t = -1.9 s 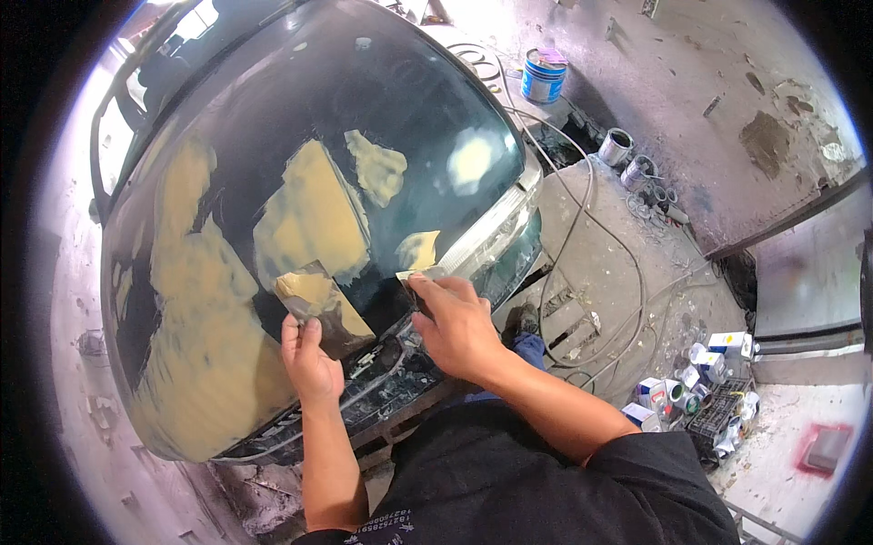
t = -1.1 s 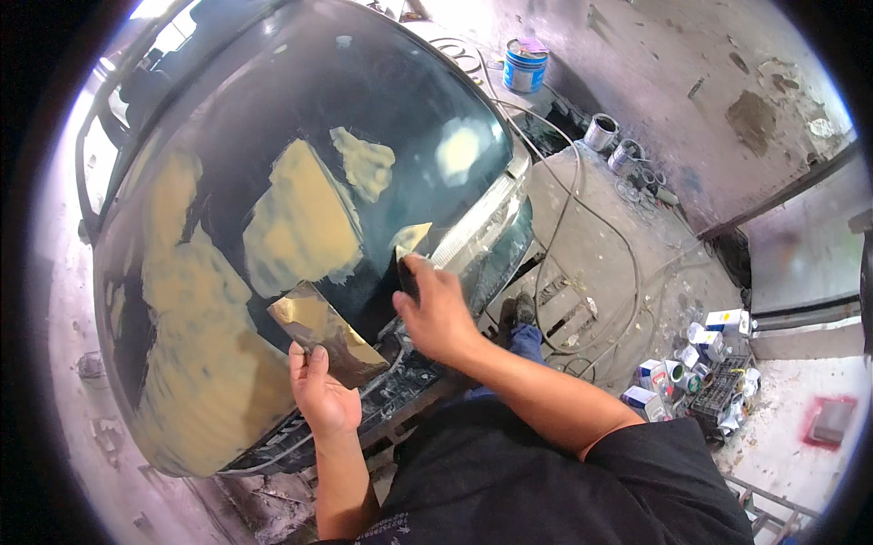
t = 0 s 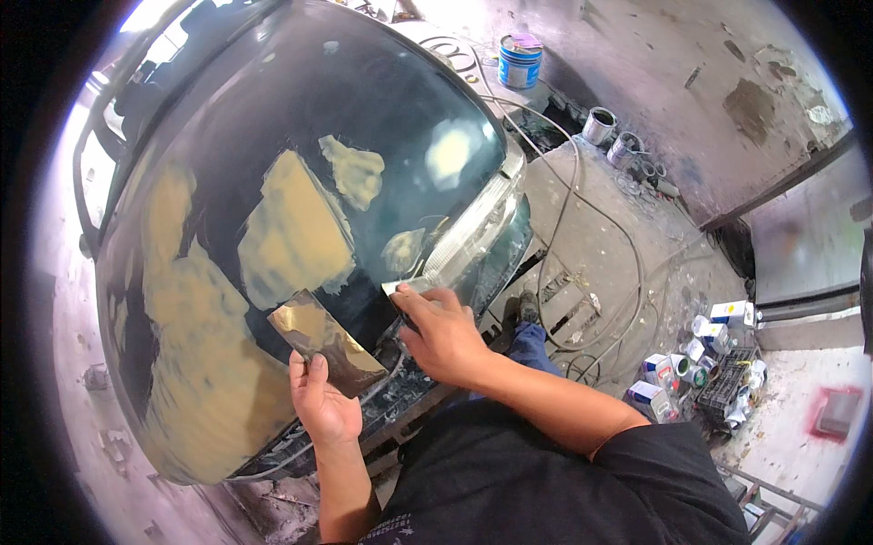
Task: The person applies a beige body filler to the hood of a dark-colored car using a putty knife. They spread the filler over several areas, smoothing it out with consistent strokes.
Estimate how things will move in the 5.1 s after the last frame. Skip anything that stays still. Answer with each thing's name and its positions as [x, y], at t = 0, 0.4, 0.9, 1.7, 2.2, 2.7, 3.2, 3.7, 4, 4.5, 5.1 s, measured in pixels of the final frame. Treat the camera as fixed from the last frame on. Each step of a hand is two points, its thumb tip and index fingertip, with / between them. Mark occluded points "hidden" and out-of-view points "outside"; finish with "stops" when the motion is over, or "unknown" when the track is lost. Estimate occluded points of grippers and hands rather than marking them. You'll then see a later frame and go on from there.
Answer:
metal putty plate with a blob of beige filler: [327, 345] [327, 345] [328, 345] [332, 347] [331, 350] [335, 349] [360, 344] [346, 346] [349, 338] [346, 340] [418, 363]
flat metal putty spreader: [408, 298] [403, 269] [404, 270] [433, 250] [432, 260] [439, 270] [424, 357] [446, 236] [442, 269] [460, 243] [453, 291]
left hand: [317, 357]/[309, 333] [317, 359]/[308, 329] [320, 359]/[311, 333] [323, 362]/[315, 338] [322, 367]/[312, 338] [327, 364]/[318, 336] [346, 357]/[341, 330] [336, 358]/[328, 331] [338, 349]/[329, 321] [338, 353]/[328, 325] [401, 364]/[408, 330]
right hand: [407, 332]/[401, 289] [390, 307]/[389, 264] [397, 312]/[388, 271] [425, 278]/[435, 233] [429, 290]/[439, 245] [433, 289]/[442, 249] [440, 394]/[410, 342] [441, 261]/[450, 224] [441, 292]/[445, 251] [452, 267]/[463, 230] [474, 290]/[444, 262]

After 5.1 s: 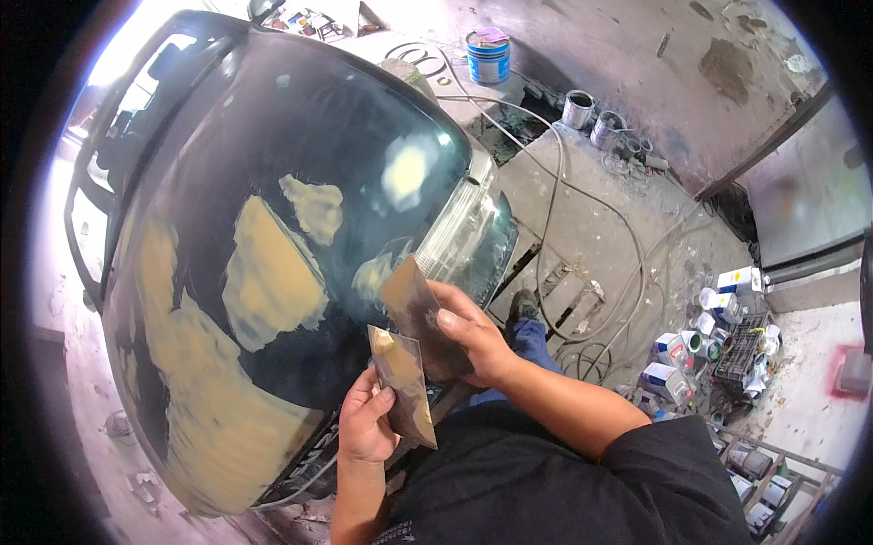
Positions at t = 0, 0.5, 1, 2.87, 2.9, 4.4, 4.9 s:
metal putty plate with a blob of beige filler: [402, 386] [359, 400] [349, 408] [408, 377] [403, 369] [404, 285] [362, 270]
flat metal putty spreader: [423, 313] [344, 340] [337, 355] [392, 282] [401, 269] [438, 215] [401, 217]
left hand: [385, 390]/[389, 354] [347, 412]/[342, 378] [337, 417]/[331, 388] [385, 392]/[388, 353] [384, 386]/[385, 348] [393, 293]/[389, 257] [354, 285]/[339, 256]
right hand: [440, 311]/[414, 283] [434, 261]/[442, 235] [395, 317]/[411, 273] [424, 297]/[421, 244] [432, 281]/[435, 227] [501, 229]/[414, 217] [427, 229]/[379, 204]

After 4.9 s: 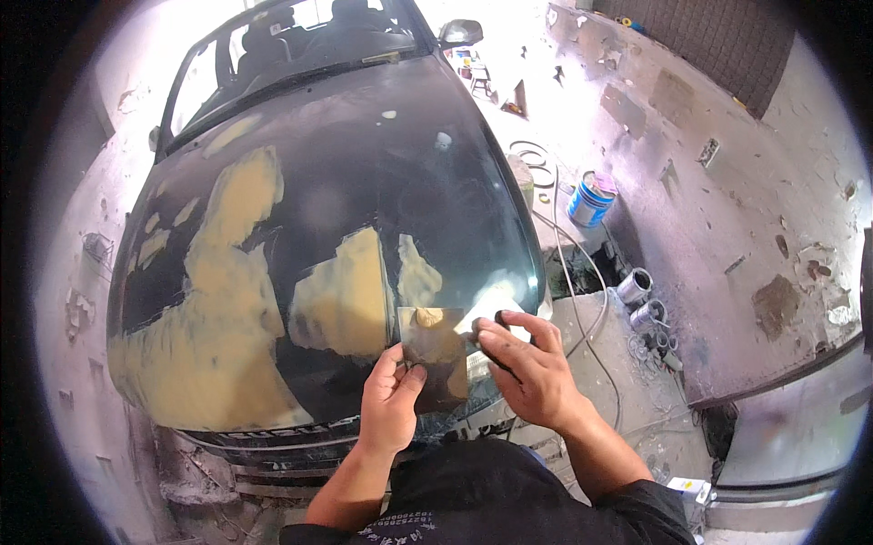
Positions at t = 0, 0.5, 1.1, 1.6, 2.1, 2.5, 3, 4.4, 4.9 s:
metal putty plate with a blob of beige filler: [434, 358] [364, 347] [343, 364] [355, 362] [342, 364] stops
flat metal putty spreader: [488, 347] [505, 316] [478, 304] [485, 284] [477, 334] [494, 301] [480, 349] [487, 280] [484, 353]
left hand: [423, 365]/[422, 336] [353, 362]/[352, 346] [332, 371]/[329, 353] [346, 370]/[344, 356] [332, 374]/[329, 357] [330, 369]/[326, 351] stops
right hand: [497, 363]/[483, 334] [514, 348]/[497, 312] [490, 330]/[466, 301] [497, 309]/[473, 279] [484, 368]/[461, 339] [501, 337]/[479, 300] [485, 381]/[460, 349] [494, 307]/[476, 275] [486, 382]/[469, 350]

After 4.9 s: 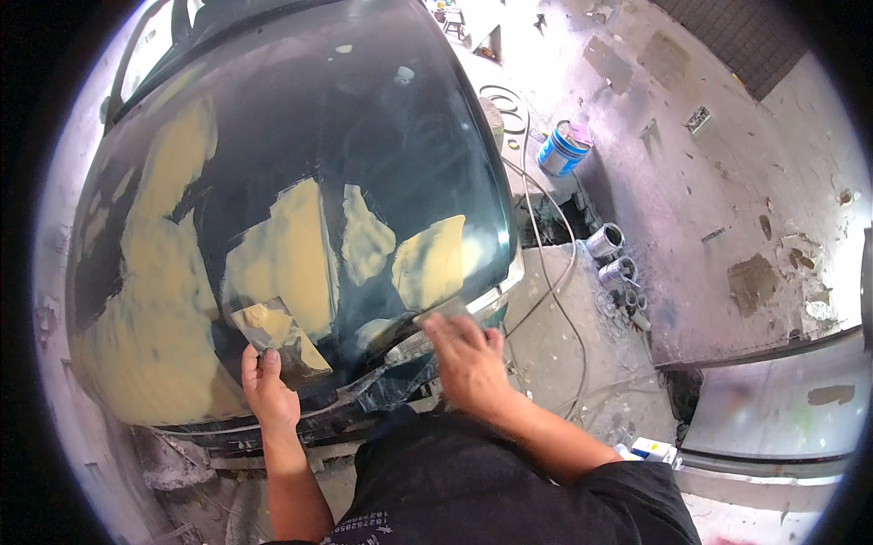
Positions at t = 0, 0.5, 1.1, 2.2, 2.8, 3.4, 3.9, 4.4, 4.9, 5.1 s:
metal putty plate with a blob of beige filler: [281, 341] [281, 344] [280, 339] [278, 342] [279, 342] [272, 343] [276, 344] [361, 347] [299, 349] [281, 350]
flat metal putty spreader: [446, 323] [462, 278] [493, 234] [494, 262] [489, 222] [498, 286] [492, 274] [446, 359] [498, 222] [481, 220]
left hand: [269, 351]/[264, 332] [270, 353]/[265, 334] [266, 351]/[263, 330] [264, 356]/[261, 338] [266, 354]/[262, 335] [261, 357]/[255, 336] [262, 355]/[258, 334] [341, 352]/[340, 331] [282, 362]/[277, 339] [267, 361]/[262, 339]
right hand: [449, 356]/[429, 321] [462, 313]/[444, 275] [494, 265]/[476, 227] [498, 297]/[478, 264] [501, 248]/[477, 219] [499, 318]/[486, 285] [489, 305]/[476, 267] [452, 404]/[443, 350] [494, 244]/[497, 203] [477, 240]/[477, 205]

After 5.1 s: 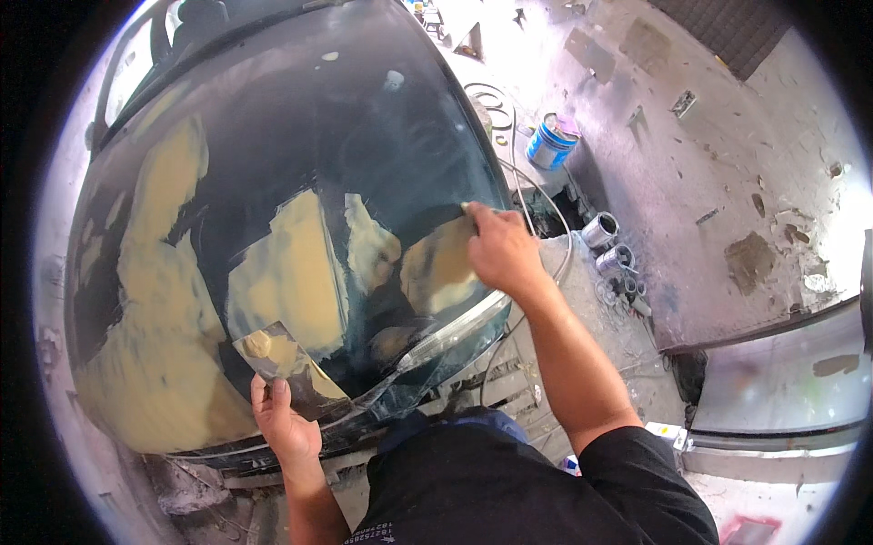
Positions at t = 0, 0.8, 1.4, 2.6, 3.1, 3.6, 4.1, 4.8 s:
metal putty plate with a blob of beige filler: [291, 368] [287, 352] [289, 353] [285, 353] [275, 354] [278, 353] [362, 342] [295, 338]
flat metal putty spreader: [480, 221] [503, 242] [423, 323] [504, 242] [493, 298] [470, 322] [461, 345] [491, 292]
left hand: [278, 380]/[270, 359] [271, 364]/[267, 341] [273, 364]/[270, 341] [269, 364]/[266, 340] [264, 365]/[256, 342] [263, 361]/[257, 341] [354, 363]/[345, 333] [282, 350]/[273, 331]
right hand: [478, 241]/[475, 206] [489, 264]/[498, 228] [416, 356]/[409, 308] [500, 261]/[506, 222] [487, 328]/[490, 283] [469, 353]/[465, 314] [463, 390]/[448, 362] [489, 326]/[471, 293]

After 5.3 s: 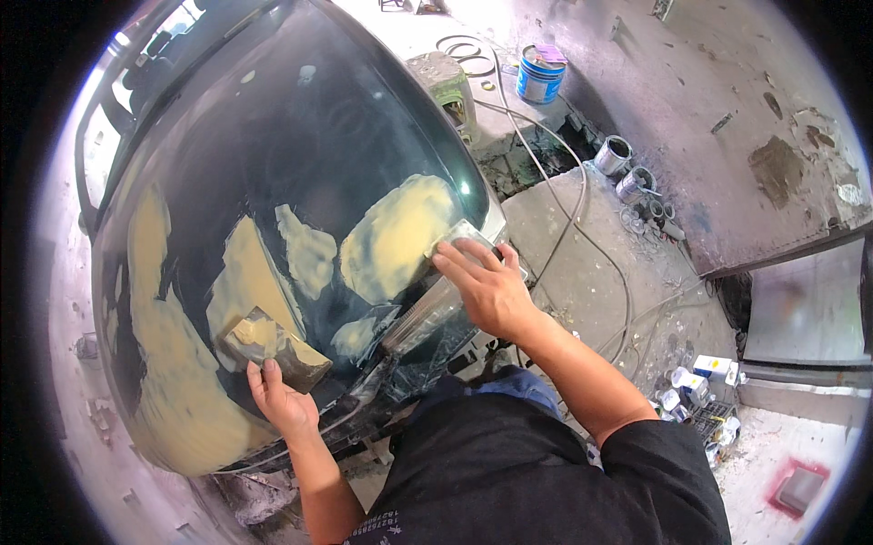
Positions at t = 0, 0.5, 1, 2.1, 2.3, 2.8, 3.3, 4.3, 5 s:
metal putty plate with a blob of beige filler: [276, 350] [278, 350] [279, 348] [281, 351] [281, 352] [305, 349] [324, 358] [374, 312] [547, 225]
flat metal putty spreader: [462, 249] [455, 270] [468, 256] [435, 286] [470, 246] [438, 322] [480, 220] [451, 345] [573, 215]
left hand: [266, 362]/[259, 344] [268, 363]/[262, 344] [268, 361]/[265, 343] [270, 363]/[265, 345] [270, 362]/[265, 345] [297, 361]/[294, 339] [306, 367]/[301, 341] [355, 321]/[350, 295] [532, 227]/[521, 196]
right hand: [471, 286]/[441, 256] [458, 309]/[429, 276] [472, 295]/[443, 266] [435, 322]/[415, 288] [466, 282]/[455, 243] [444, 358]/[428, 313] [468, 256]/[466, 215] [457, 384]/[426, 328] [575, 205]/[550, 164]

